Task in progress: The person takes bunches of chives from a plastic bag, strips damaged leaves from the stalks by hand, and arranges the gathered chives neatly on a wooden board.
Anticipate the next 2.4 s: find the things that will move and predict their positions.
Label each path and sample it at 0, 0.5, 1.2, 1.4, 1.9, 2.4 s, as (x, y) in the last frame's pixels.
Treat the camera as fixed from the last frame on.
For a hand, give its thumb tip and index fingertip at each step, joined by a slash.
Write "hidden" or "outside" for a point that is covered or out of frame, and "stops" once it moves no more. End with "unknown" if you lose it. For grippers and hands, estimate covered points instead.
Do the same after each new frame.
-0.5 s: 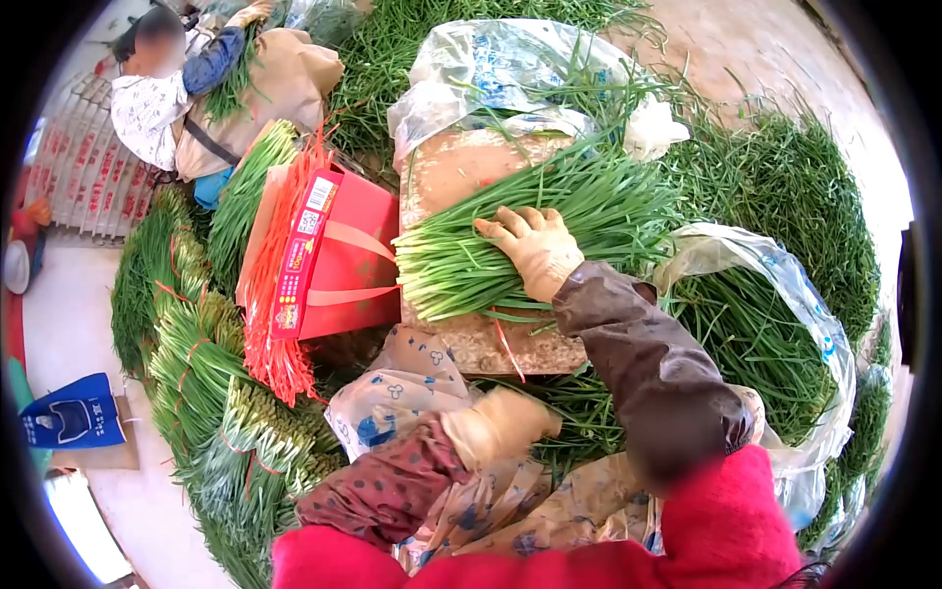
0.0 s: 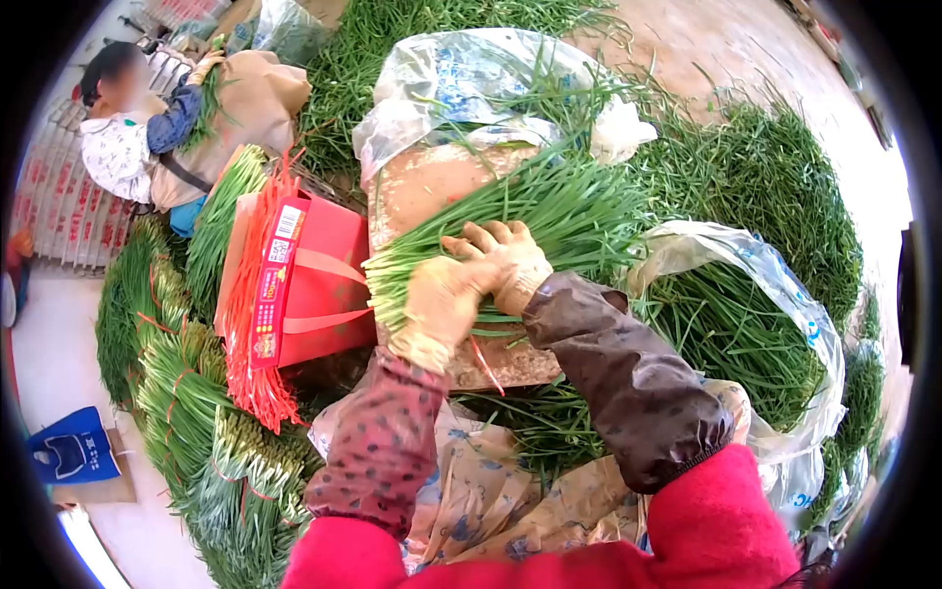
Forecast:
bunch of green chives: (503, 236) (512, 237) (485, 254) (477, 256) (483, 259) (489, 253)
damaged chive leaf: hidden hidden hidden (473, 213) (426, 201) (634, 79)
left hand: (492, 291)/(492, 285) (451, 330)/(418, 232) (453, 332)/(427, 237) (453, 332)/(430, 239) (444, 306)/(439, 243) (440, 291)/(438, 240)
right hand: (479, 278)/(450, 239) (507, 273)/(462, 240) (485, 218)/(494, 207) (479, 211)/(482, 205) (440, 199)/(442, 193) (636, 75)/(647, 42)

